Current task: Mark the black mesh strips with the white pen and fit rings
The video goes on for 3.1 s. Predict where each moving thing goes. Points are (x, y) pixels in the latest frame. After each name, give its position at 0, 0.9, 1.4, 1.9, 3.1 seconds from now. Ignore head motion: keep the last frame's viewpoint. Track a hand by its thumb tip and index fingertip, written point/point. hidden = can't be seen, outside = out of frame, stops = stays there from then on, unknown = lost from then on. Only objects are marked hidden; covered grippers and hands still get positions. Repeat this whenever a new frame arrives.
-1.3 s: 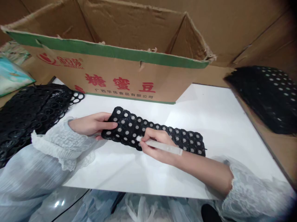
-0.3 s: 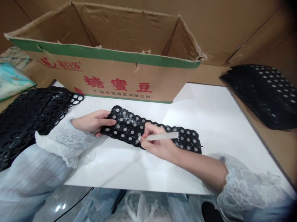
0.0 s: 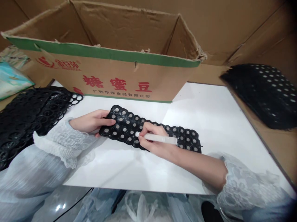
left hand: (118, 122)/(115, 124) (116, 124)/(116, 126) (116, 125)/(116, 125) (116, 124)/(118, 123) (117, 121)/(120, 120)

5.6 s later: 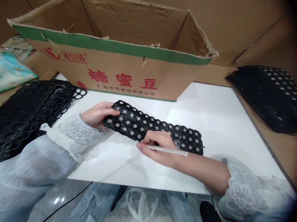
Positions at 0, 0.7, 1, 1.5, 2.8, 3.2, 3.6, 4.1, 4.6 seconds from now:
white pen: (162, 149) (148, 158) (162, 142) (160, 123) (154, 120) (155, 121) stops
right hand: (138, 145)/(147, 148) (135, 146)/(139, 144) (139, 140)/(148, 142) (142, 126)/(147, 128) (140, 122)/(150, 127) (141, 121)/(150, 128) (142, 120)/(152, 128) stops

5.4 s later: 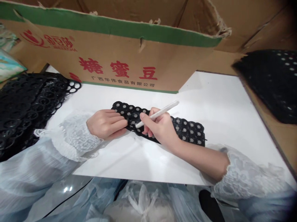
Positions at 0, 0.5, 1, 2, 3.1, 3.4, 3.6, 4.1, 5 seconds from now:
white pen: (157, 115) (157, 116) (157, 123) (158, 121) (157, 122) (150, 131) (156, 118) (160, 116) (166, 121)
left hand: (126, 128)/(124, 127) (126, 126)/(122, 127) (126, 127)/(122, 128) (125, 126)/(122, 128) (125, 127)/(124, 127) (126, 128)/(122, 128) (125, 127)/(123, 127) (126, 133)/(131, 129) (128, 133)/(132, 132)
right hand: (143, 114)/(153, 123) (142, 115)/(152, 124) (136, 125)/(148, 130) (137, 123)/(149, 128) (137, 123)/(148, 129) (132, 128)/(145, 134) (139, 119)/(150, 127) (143, 120)/(151, 122) (150, 126)/(157, 126)

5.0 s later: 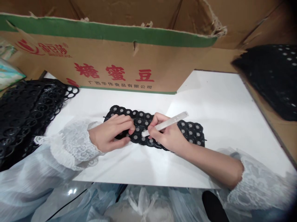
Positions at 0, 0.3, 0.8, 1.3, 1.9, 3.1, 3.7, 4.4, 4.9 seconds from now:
black mesh strip with grey dots: (152, 129) (152, 129) (151, 129) (151, 132) (152, 136) (149, 131) (150, 130) (152, 131) (153, 131)
white pen: (165, 124) (165, 124) (164, 125) (165, 121) (165, 129) (165, 122) (173, 116) (173, 111) (173, 109)
left hand: (126, 137)/(131, 136) (128, 135)/(131, 132) (120, 129)/(127, 126) (134, 111)/(135, 112) (134, 117)/(136, 119) (133, 114)/(132, 120) (137, 112)/(136, 118) (143, 116)/(136, 121) (143, 114)/(135, 120)
right hand: (148, 129)/(155, 129) (148, 130)/(154, 130) (148, 130)/(154, 130) (151, 121)/(153, 120) (150, 123)/(152, 129) (148, 116)/(153, 124) (156, 114)/(163, 123) (159, 111)/(166, 122) (161, 109)/(171, 118)

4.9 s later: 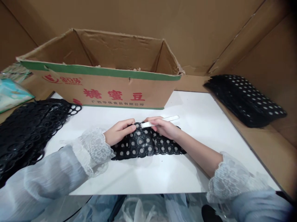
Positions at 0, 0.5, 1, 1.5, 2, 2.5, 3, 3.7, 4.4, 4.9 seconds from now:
black mesh strip with grey dots: (146, 140) (147, 139) (144, 143) (141, 143) (140, 146) (139, 144) (141, 144) (144, 146) (145, 145) (140, 142)
white pen: (160, 121) (172, 119) (160, 130) (158, 133) (151, 142) (154, 134) (157, 133) (160, 139) (154, 144) (156, 139)
left hand: (137, 126)/(130, 131) (136, 126)/(131, 131) (134, 127)/(130, 133) (129, 135)/(126, 134) (131, 138)/(125, 140) (128, 136)/(125, 137) (134, 141)/(129, 143) (136, 141)/(134, 144) (135, 141)/(129, 144) (129, 142)/(128, 140)
right hand: (151, 122)/(159, 128) (158, 118)/(163, 129) (148, 132)/(155, 141) (144, 133)/(149, 142) (138, 137)/(140, 141) (140, 134)/(146, 144) (142, 135)/(149, 143) (147, 139)/(150, 151) (141, 138)/(143, 144) (142, 138)/(147, 146)

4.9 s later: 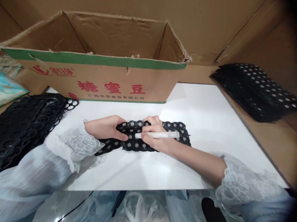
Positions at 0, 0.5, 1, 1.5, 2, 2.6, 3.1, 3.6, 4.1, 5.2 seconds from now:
white pen: (157, 135) (151, 138) (156, 137) (157, 142) (152, 146) (154, 143) (160, 112) (140, 121) (141, 123) (142, 127)
left hand: (129, 138)/(127, 135) (131, 138)/(129, 140) (128, 138)/(125, 139) (127, 140)/(126, 142) (129, 140)/(124, 143) (121, 129)/(118, 121) (118, 141)/(121, 137) (117, 146)/(119, 141) (119, 146)/(122, 139) (122, 143)/(121, 139)
right hand: (143, 134)/(147, 142) (136, 135)/(141, 140) (141, 134)/(145, 142) (140, 137)/(143, 148) (138, 139)/(144, 149) (139, 138)/(140, 136) (144, 118)/(143, 118) (131, 131)/(132, 128) (131, 134)/(133, 132) (130, 136)/(132, 136)

